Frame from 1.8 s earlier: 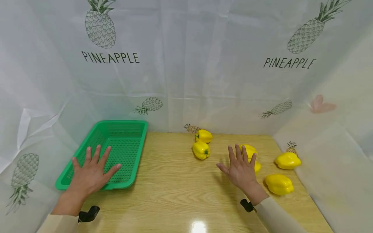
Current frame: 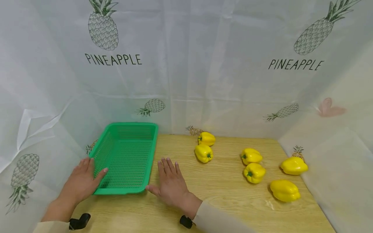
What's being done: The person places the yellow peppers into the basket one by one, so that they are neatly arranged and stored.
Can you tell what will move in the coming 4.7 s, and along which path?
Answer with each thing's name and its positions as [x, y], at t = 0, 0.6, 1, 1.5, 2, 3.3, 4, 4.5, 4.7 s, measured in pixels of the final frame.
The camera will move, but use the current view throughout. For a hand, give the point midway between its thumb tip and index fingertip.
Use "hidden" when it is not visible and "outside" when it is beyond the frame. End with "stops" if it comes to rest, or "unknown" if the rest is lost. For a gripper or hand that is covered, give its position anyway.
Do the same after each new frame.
green plastic basket: [124, 158] [152, 159] [162, 161] [178, 163] [184, 166] [170, 166] [171, 167] stops
left hand: [95, 165] [127, 169] [139, 173] [157, 173] [165, 179] [143, 181] [144, 172] stops
right hand: [153, 175] [166, 177] [181, 181] [199, 185] [209, 188] [195, 187] [197, 188] stops

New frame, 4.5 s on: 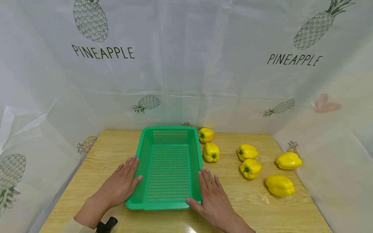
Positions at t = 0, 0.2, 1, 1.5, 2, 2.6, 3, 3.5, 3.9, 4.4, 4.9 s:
right hand: [194, 188] [195, 188] [215, 150] [211, 153] [222, 154] [219, 151] [219, 152] [224, 149] [226, 148] [223, 151] [218, 146]

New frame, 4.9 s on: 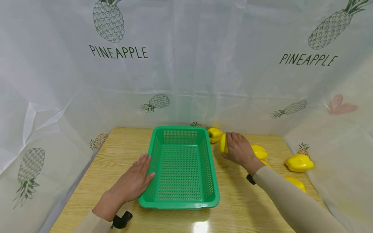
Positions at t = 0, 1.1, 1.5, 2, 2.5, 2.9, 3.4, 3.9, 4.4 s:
yellow bell pepper: [226, 143] [173, 142] [174, 148] stops
right hand: [227, 146] [173, 145] [174, 151] stops

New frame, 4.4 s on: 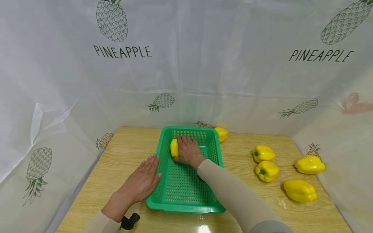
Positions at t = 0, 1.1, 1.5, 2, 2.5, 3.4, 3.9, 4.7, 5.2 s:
yellow bell pepper: [221, 135] [221, 135] [221, 135] [222, 134] [223, 134] [230, 149] [231, 154] stops
right hand: [176, 151] [215, 125] [226, 133] [219, 137] [225, 137] [234, 152] [235, 157] [232, 156] [236, 149]

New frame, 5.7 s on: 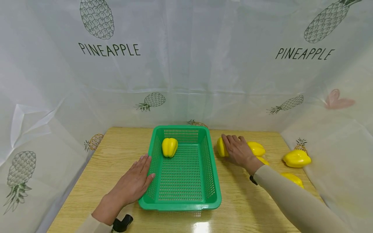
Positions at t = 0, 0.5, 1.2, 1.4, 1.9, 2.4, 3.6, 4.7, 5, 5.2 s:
yellow bell pepper: [223, 146] [222, 142] [195, 123] [183, 126] [183, 140] [183, 145] [183, 147] stops
right hand: [225, 147] [225, 145] [197, 125] [185, 128] [185, 142] [184, 146] stops

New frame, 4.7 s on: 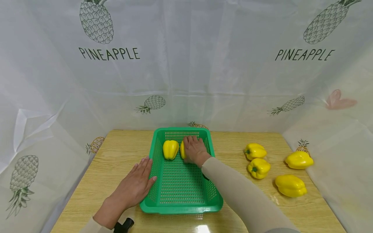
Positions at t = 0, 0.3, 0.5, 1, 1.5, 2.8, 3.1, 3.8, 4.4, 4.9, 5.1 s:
yellow bell pepper: [259, 168] [259, 168] [259, 168] [259, 168] [259, 168] [259, 168] [260, 168] [252, 169] [242, 168] [239, 169] [238, 169]
right hand: [185, 152] [184, 151] [184, 150] [180, 147] [185, 140] [263, 157] [263, 165] [255, 178] [246, 182] [244, 177] [244, 172]

